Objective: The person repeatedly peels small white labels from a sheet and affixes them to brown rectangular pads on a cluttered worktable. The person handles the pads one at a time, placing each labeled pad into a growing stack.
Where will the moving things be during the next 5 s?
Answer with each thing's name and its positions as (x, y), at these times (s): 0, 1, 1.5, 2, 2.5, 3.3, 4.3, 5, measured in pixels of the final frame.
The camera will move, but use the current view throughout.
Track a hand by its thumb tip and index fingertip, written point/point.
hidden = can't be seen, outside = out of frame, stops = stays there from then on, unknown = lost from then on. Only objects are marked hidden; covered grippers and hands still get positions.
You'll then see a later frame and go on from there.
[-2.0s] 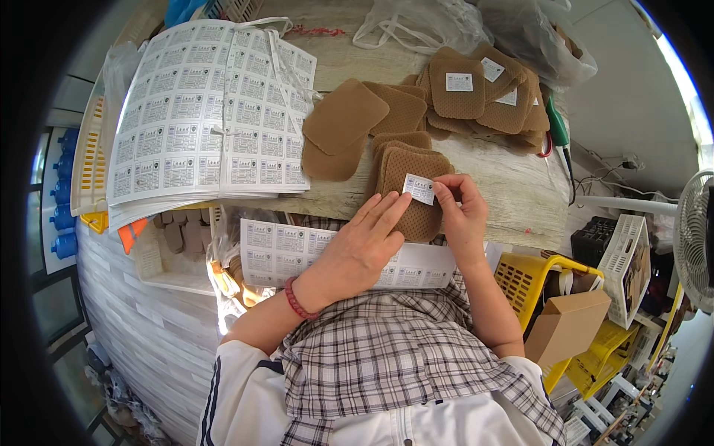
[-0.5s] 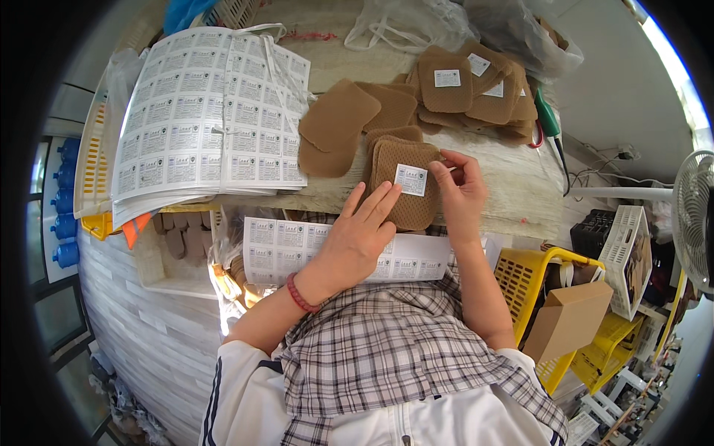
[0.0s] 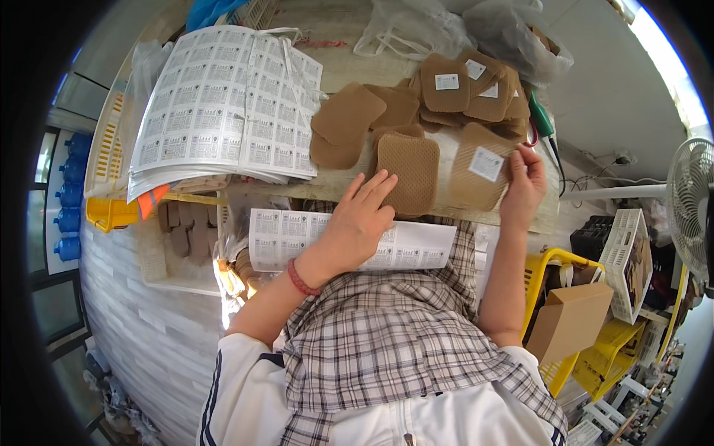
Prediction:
white label sheet: (351, 242) (360, 250) (372, 237) (372, 237) (372, 237) (372, 237) (372, 244) (387, 243)
brown rectangular pad: (407, 174) (407, 174) (407, 174) (407, 174) (407, 174) (406, 177) (483, 163) (483, 163)
small white label: hidden (395, 239) (420, 171) (414, 176) (412, 174) (409, 175) (483, 159) (483, 159)
left hand: (389, 223)/(382, 221) (365, 225)/(364, 227) (385, 222)/(383, 220) (383, 223)/(383, 222) (384, 225)/(383, 223) (382, 223)/(382, 223) (386, 223)/(384, 220) (366, 219)/(364, 217)
right hand: (514, 153)/(515, 147) (409, 249)/(407, 248) (435, 162)/(436, 162) (426, 166)/(429, 166) (425, 165)/(428, 166) (434, 159)/(440, 147) (397, 233)/(401, 221) (412, 246)/(415, 243)

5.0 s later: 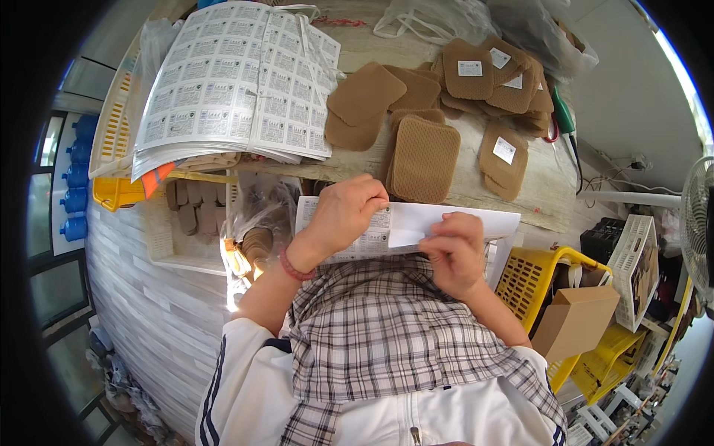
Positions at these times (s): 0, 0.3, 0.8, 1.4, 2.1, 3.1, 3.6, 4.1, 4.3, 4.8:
white label sheet: (402, 230) (407, 226) (407, 226) (407, 226) (407, 226) (418, 226) stops
brown rectangular pad: (426, 161) (426, 161) (426, 161) (426, 161) (425, 162) (501, 154) stops
small white label: (408, 237) (437, 162) (432, 161) (429, 160) (429, 161) (501, 152) stops
small white label: hidden hidden hidden hidden hidden hidden (408, 217) (433, 244) (437, 168) (424, 163)
left hand: (382, 203)/(379, 201) (403, 207)/(401, 203) (401, 207)/(400, 206) (400, 208)/(400, 205) (401, 206)/(400, 205) (411, 207)/(407, 206) (383, 208)/(381, 206) (381, 199)/(379, 197) (398, 205)/(396, 202) (395, 205)/(398, 200)
right hand: (428, 235)/(432, 232) (454, 153)/(453, 156) (447, 153)/(447, 154) (443, 154)/(445, 155) (452, 152)/(455, 144) (444, 207)/(448, 186) (428, 215)/(425, 211) (448, 232)/(454, 230) (456, 167)/(456, 168) (443, 157)/(445, 156)

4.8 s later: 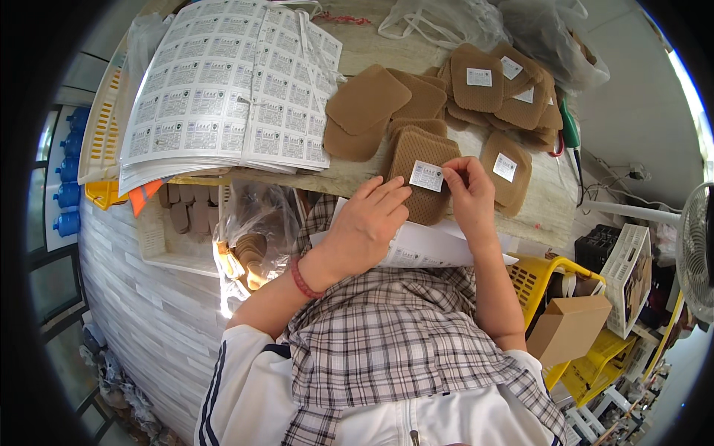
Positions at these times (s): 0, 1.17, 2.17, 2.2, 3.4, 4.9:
brown rectangular pad: (424, 177) (424, 177) (447, 173) (461, 175) (505, 188) (505, 188)
small white label: (426, 175) (425, 178) (455, 172) (469, 172) (503, 187) (503, 187)
small white label: hidden hidden hidden hidden (400, 229) (425, 175)
left hand: (395, 221)/(398, 216) (391, 223)/(394, 221) (396, 221)/(393, 216) (396, 220)/(393, 216) (380, 216)/(378, 214) (392, 220)/(395, 216)
right hand: (446, 169)/(448, 169) (448, 168)/(459, 152) (487, 167)/(492, 166) (499, 167)/(503, 166) (411, 244)/(415, 243) (442, 172)/(445, 170)

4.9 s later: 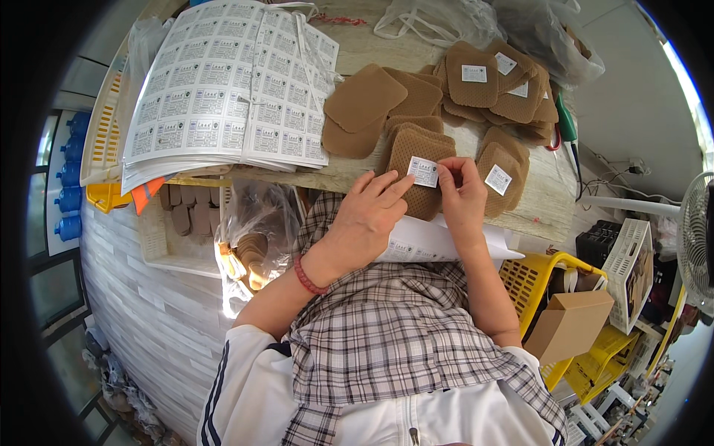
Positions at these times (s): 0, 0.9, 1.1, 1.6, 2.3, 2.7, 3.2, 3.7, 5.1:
white label sheet: (422, 239) (422, 239) (422, 239) (422, 239) (437, 242) (428, 242) (431, 239) (437, 242) (437, 242)
brown rectangular pad: (421, 173) (421, 173) (418, 172) (437, 165) (503, 175) stops
small white label: (423, 172) (421, 171) (422, 169) (443, 160) (506, 173) stops
small white label: hidden hidden hidden hidden (383, 226) (376, 231) (386, 234) (434, 162) (422, 169)
left hand: (391, 216)/(393, 212) (392, 216)/(393, 214) (392, 215)/(392, 213) (395, 218)/(393, 217) (376, 220)/(376, 216) (371, 216)/(373, 217) (373, 211)/(373, 219) (395, 208)/(392, 206) (395, 212)/(392, 209)
right hand: (440, 168)/(442, 166) (445, 164)/(450, 147) (442, 160)/(445, 154) (470, 153)/(473, 151) (401, 227)/(405, 219) (400, 227)/(402, 225) (399, 244)/(403, 244) (451, 160)/(452, 160) (438, 166)/(443, 166)

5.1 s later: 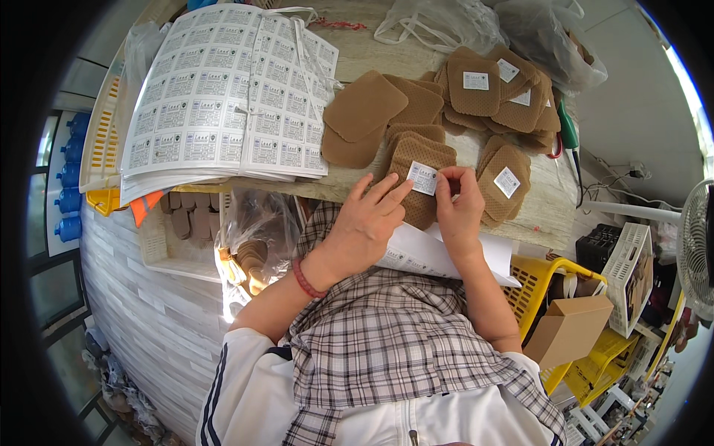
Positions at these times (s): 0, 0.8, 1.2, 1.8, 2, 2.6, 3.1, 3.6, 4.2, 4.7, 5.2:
white label sheet: (433, 251) (433, 251) (433, 251) (433, 251) (439, 253) (399, 255) (383, 264) (379, 264) (380, 273) stops
brown rectangular pad: (421, 182) (421, 182) (419, 175) (509, 175) (505, 183) stops
small white label: (423, 178) (418, 173) (421, 171) (522, 171) (509, 179) stops
left hand: (395, 222)/(392, 220) (395, 220)/(393, 215) (397, 217)/(394, 212) (393, 216)/(388, 212) (383, 216)/(379, 213) (294, 223)/(296, 231) (270, 259)/(260, 245) (281, 274)/(280, 255) (280, 274)/(278, 259) (287, 268)/(293, 252) (392, 271)/(385, 272)
right hand: (438, 175)/(443, 175) (428, 176)/(427, 156) (440, 164)/(445, 155) (537, 170)/(537, 165) (530, 185)/(542, 170) (482, 272)/(506, 248) (477, 273)/(480, 261) (473, 282)/(479, 260) (469, 280)/(471, 266) (462, 280)/(467, 279) (463, 269)/(467, 264)

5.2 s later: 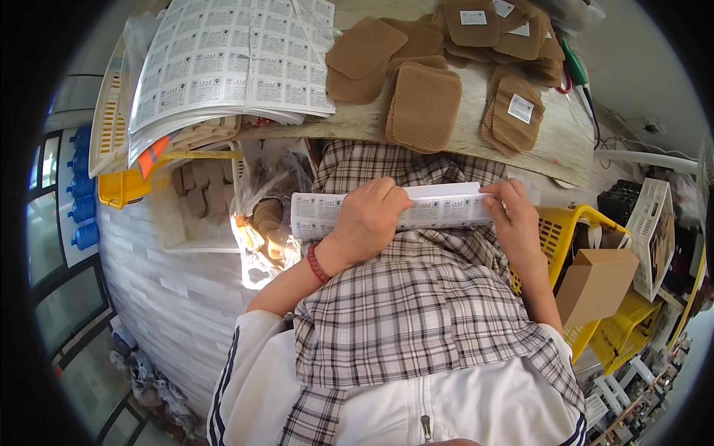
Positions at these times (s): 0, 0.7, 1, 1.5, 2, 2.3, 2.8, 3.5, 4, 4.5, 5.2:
white label sheet: (390, 210) (380, 213) (382, 212) (378, 216) (360, 211) (358, 203) (355, 194) (350, 168) stops
small white label: hidden hidden hidden hidden (450, 198) (443, 188) (437, 183) (436, 108) (433, 109) stops
left hand: (409, 203)/(401, 204) (361, 215)/(350, 211) (314, 214)/(301, 214) (402, 209)/(401, 202) (384, 193)/(384, 190) (396, 183)/(394, 180) (391, 168)/(390, 166) (409, 153)/(405, 149) stops
right hand: (483, 201)/(487, 196) (436, 209)/(445, 205) (437, 214)/(449, 210) (422, 207)/(440, 200) (454, 193)/(453, 188) (456, 180)/(456, 173) (454, 191)/(453, 193) (449, 100)/(450, 101) (447, 101)/(449, 102) (445, 104)/(448, 104) (457, 98)/(465, 83)

